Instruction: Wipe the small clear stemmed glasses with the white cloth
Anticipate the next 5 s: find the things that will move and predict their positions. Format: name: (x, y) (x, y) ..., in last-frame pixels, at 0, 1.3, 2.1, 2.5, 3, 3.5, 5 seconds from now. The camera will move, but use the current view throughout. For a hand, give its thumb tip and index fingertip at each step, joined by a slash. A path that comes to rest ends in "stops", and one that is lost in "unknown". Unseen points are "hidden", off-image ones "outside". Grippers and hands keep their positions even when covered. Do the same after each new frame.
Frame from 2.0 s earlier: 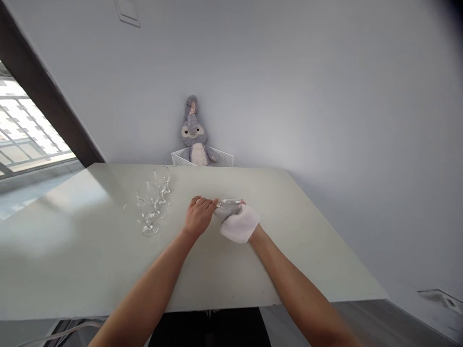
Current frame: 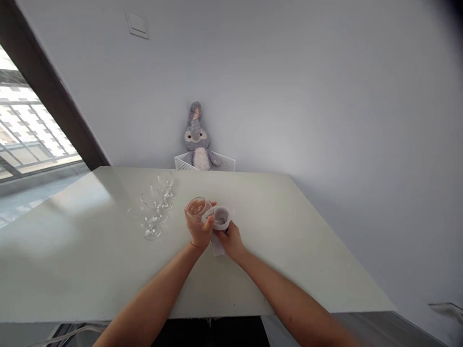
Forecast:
white cloth: (221, 225) (217, 274) (217, 274) (217, 274) (215, 276) (232, 254) (224, 225)
small clear stemmed glass: (205, 211) (255, 189) (272, 183) stops
small clear stemmed glass: (147, 225) (147, 225) (147, 225) (147, 225) (147, 225) (149, 222) (209, 205)
left hand: (213, 216)/(198, 203) (224, 213)/(212, 198) (219, 211)/(212, 201) (209, 205)/(202, 194) (127, 246)/(127, 242) (132, 229)/(145, 223) (210, 208)/(209, 200)
right hand: (216, 227)/(216, 220) (252, 191)/(250, 192) (262, 198)/(260, 195) (221, 247)/(211, 236) (218, 247)/(211, 247) (242, 216)/(243, 217) (228, 211)/(223, 210)

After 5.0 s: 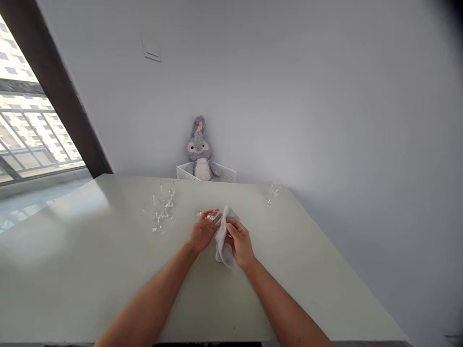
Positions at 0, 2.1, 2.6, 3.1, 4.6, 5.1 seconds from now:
white cloth: (225, 238) (221, 234) (233, 224) (231, 241) (251, 216) (236, 229)
small clear stemmed glass: (211, 217) (219, 220) (232, 214) (227, 228) (215, 212) (229, 234)
right hand: (229, 224)/(225, 223) (220, 233)/(219, 224) (230, 224)/(229, 217) (233, 246)/(226, 235) (252, 216)/(250, 209) (237, 220)/(232, 223)

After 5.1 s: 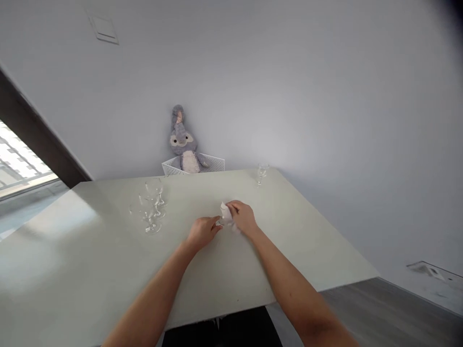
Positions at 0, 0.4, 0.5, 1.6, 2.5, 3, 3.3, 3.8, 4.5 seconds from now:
white cloth: (228, 214) (220, 216) (217, 217) (228, 248) (218, 226) (218, 258) stops
small clear stemmed glass: (224, 220) (220, 205) (216, 204) (209, 214) (205, 208) (191, 204) (220, 215) (266, 183) (267, 183)
left hand: (221, 226)/(221, 224) (220, 219)/(222, 211) (220, 219)/(221, 210) (199, 210)/(213, 207) (211, 212)/(201, 201) (200, 208)/(185, 199) (224, 221)/(213, 203) (218, 214)/(214, 206) (214, 212)/(212, 207)
right hand: (229, 206)/(224, 209) (222, 206)/(218, 208) (219, 210)/(214, 212) (218, 233)/(215, 241) (219, 209)/(211, 213) (214, 231)/(214, 218) (223, 215)/(222, 215) (265, 189)/(265, 189) (242, 228)/(246, 232)

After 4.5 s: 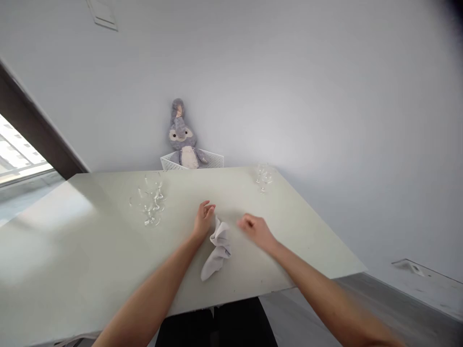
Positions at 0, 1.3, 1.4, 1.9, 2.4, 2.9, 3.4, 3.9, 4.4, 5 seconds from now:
white cloth: (218, 249) (232, 231) (232, 230) (238, 232) (223, 234) (233, 235) (222, 234) (226, 218) (231, 222) (238, 212)
small clear stemmed glass: (148, 212) (144, 210) (144, 207) (203, 205) (207, 205) (213, 204) (213, 207) (220, 203) (224, 208) (232, 217)
left hand: (212, 207)/(210, 202) (129, 217)/(142, 211) (125, 213)/(142, 208) (209, 204)/(202, 196) (219, 209)/(212, 198) (221, 213)/(220, 198) (220, 213)/(220, 199) (211, 210)/(213, 199) (217, 215)/(216, 204) (227, 226)/(228, 216)
right hand: (240, 223)/(244, 227) (234, 206)/(232, 204) (234, 205)/(231, 205) (236, 206)/(238, 202) (221, 218)/(216, 209) (231, 207)/(226, 210) (226, 213)/(223, 217) (230, 207)/(230, 213) (233, 207)/(232, 208) (241, 206)/(233, 202)

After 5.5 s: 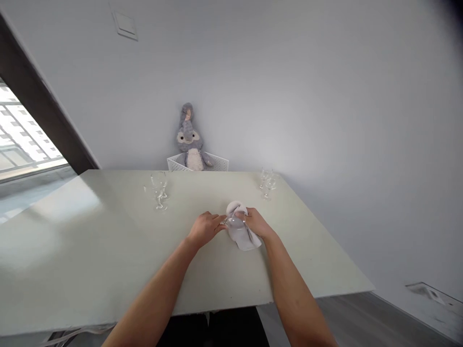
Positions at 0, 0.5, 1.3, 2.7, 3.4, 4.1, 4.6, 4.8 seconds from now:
white cloth: (242, 227) (245, 212) (239, 230) (225, 218) (224, 208) (215, 228) (220, 227) (220, 227)
small clear stemmed glass: (233, 220) (220, 207) (232, 227) (220, 221) (203, 208) (179, 209) (274, 196) (278, 196)
left hand: (226, 227)/(225, 219) (213, 215)/(212, 209) (225, 233)/(225, 231) (209, 233)/(211, 231) (214, 216)/(201, 201) (197, 213)/(179, 200) (214, 240)/(204, 218) (197, 245)/(192, 231)
right hand: (238, 213)/(236, 219) (254, 203)/(255, 197) (240, 243)/(234, 241) (236, 207)/(224, 213) (215, 221)/(213, 219) (217, 236)/(218, 220) (267, 207)/(264, 207) (275, 204)/(272, 204)

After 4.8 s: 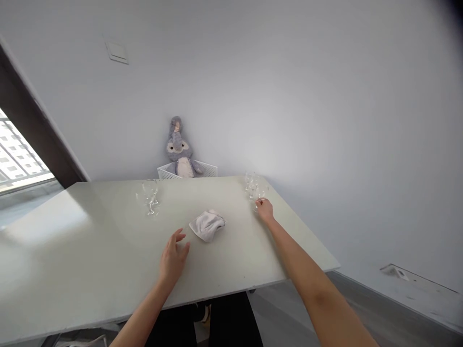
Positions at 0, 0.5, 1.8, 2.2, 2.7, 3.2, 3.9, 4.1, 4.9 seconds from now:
white cloth: (208, 226) (208, 226) (208, 219) (218, 218) (197, 228) (207, 224) (198, 232) (199, 230) (198, 228)
small clear stemmed glass: (150, 203) (150, 203) (148, 199) (189, 207) (186, 212) (193, 211) stops
left hand: (188, 242)/(182, 230) (183, 241)/(179, 234) (136, 203)/(148, 202) (188, 208)/(183, 202) (192, 213)/(186, 210) (199, 217)/(199, 207) (192, 210)/(199, 210) (197, 215)/(199, 205) (197, 213)/(202, 207)
right hand: (258, 202)/(256, 203) (255, 199)/(253, 200) (213, 210)/(214, 216) (226, 201)/(220, 202) (197, 222)/(194, 219) (208, 212)/(204, 214) (198, 227)/(200, 227) (204, 216)/(201, 220) (202, 220)/(200, 223)

